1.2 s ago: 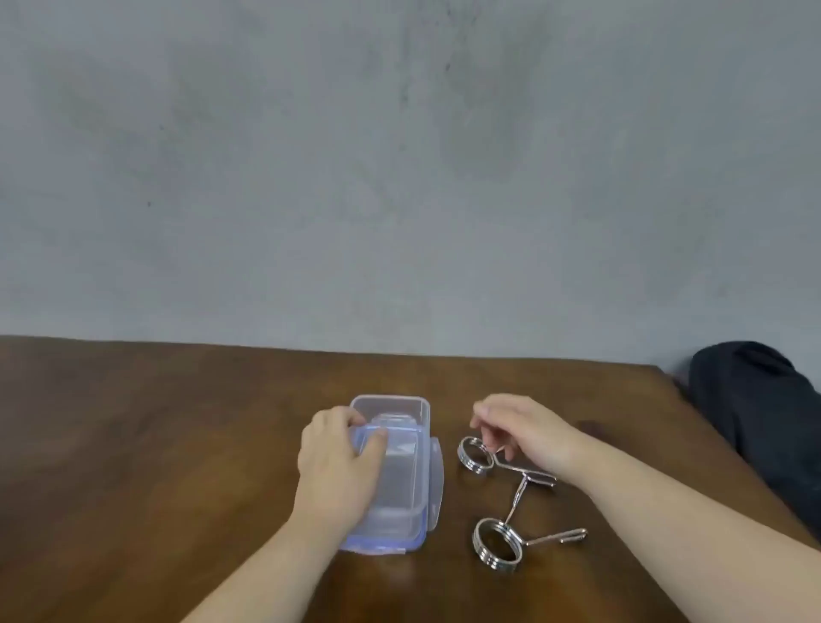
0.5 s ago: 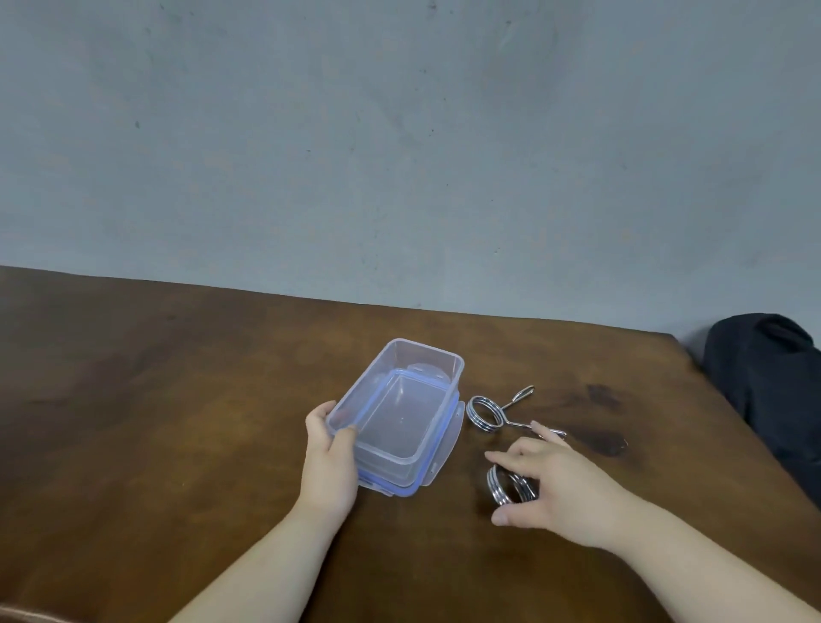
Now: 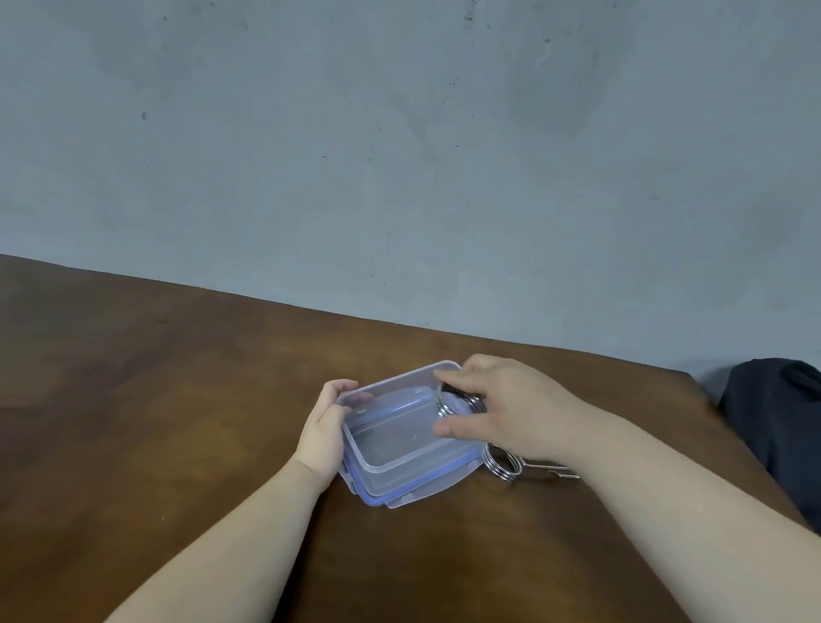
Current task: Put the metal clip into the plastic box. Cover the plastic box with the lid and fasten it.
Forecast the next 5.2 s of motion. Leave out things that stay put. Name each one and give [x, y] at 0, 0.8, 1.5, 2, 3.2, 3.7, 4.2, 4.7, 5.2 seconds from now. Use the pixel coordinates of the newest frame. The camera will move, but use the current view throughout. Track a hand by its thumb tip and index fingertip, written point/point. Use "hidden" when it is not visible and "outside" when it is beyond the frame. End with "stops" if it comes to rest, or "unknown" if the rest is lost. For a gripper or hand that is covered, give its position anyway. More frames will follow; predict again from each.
clear plastic box: [408, 428] [413, 424] [418, 422] [442, 423] [450, 425] [498, 405] [507, 441] [515, 453] [515, 453]
clear lid with blue rim: [413, 450] [411, 447] [420, 445] [443, 441] [446, 445] [446, 454] [487, 526] [515, 438] [503, 429]
metal spring clip: [459, 406] [392, 431] [471, 447] stops
metal spring clip: [516, 464] [516, 464] [512, 461] [538, 424] [500, 445] stops
left hand: [346, 412]/[361, 394] [350, 390]/[358, 388] [362, 414]/[334, 383] [389, 406]/[394, 373] [387, 397]/[388, 376] [425, 515]/[434, 469] [420, 451]/[420, 466] [451, 357]/[462, 380] [438, 402]/[436, 387]
right hand: [433, 424]/[430, 365] [385, 404]/[381, 400] [511, 486]/[485, 443] [532, 462]/[508, 410] [450, 470]/[470, 463] [494, 430]/[507, 444] [509, 477]/[525, 493] [596, 385]/[584, 407] [572, 393]/[578, 409]

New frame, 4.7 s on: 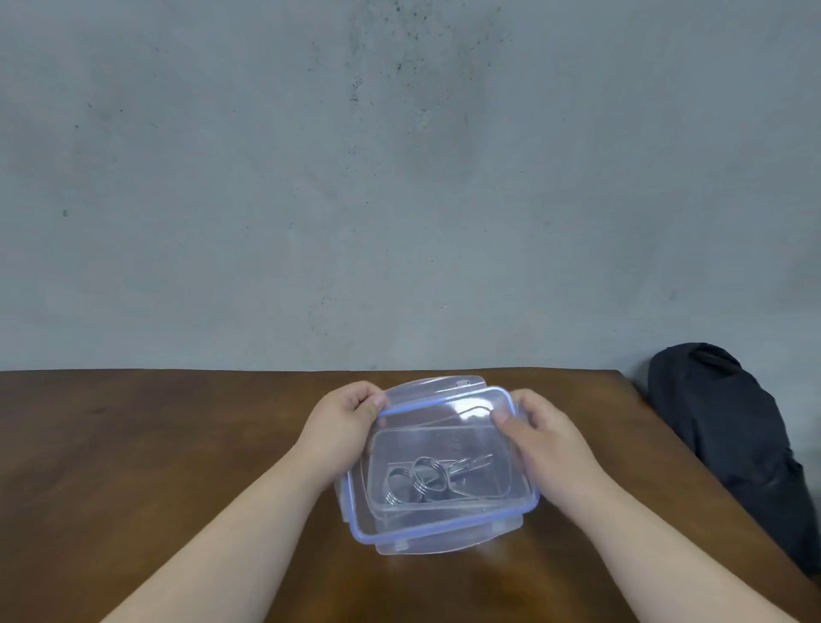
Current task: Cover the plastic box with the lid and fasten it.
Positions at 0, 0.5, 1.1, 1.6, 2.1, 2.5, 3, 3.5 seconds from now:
left hand: [375, 398]/[384, 419] [378, 443]/[376, 429] [387, 429]/[383, 423] [386, 430]/[382, 426] [387, 434]/[395, 419] [397, 441]/[399, 411] [429, 521]/[428, 420] [431, 516]/[425, 419]
right hand: [499, 401]/[498, 424] [499, 411]/[506, 425] [506, 424]/[512, 433] [505, 428]/[484, 428] [507, 436]/[482, 424] [499, 441]/[481, 412] [463, 486]/[465, 413] [483, 513]/[466, 426]

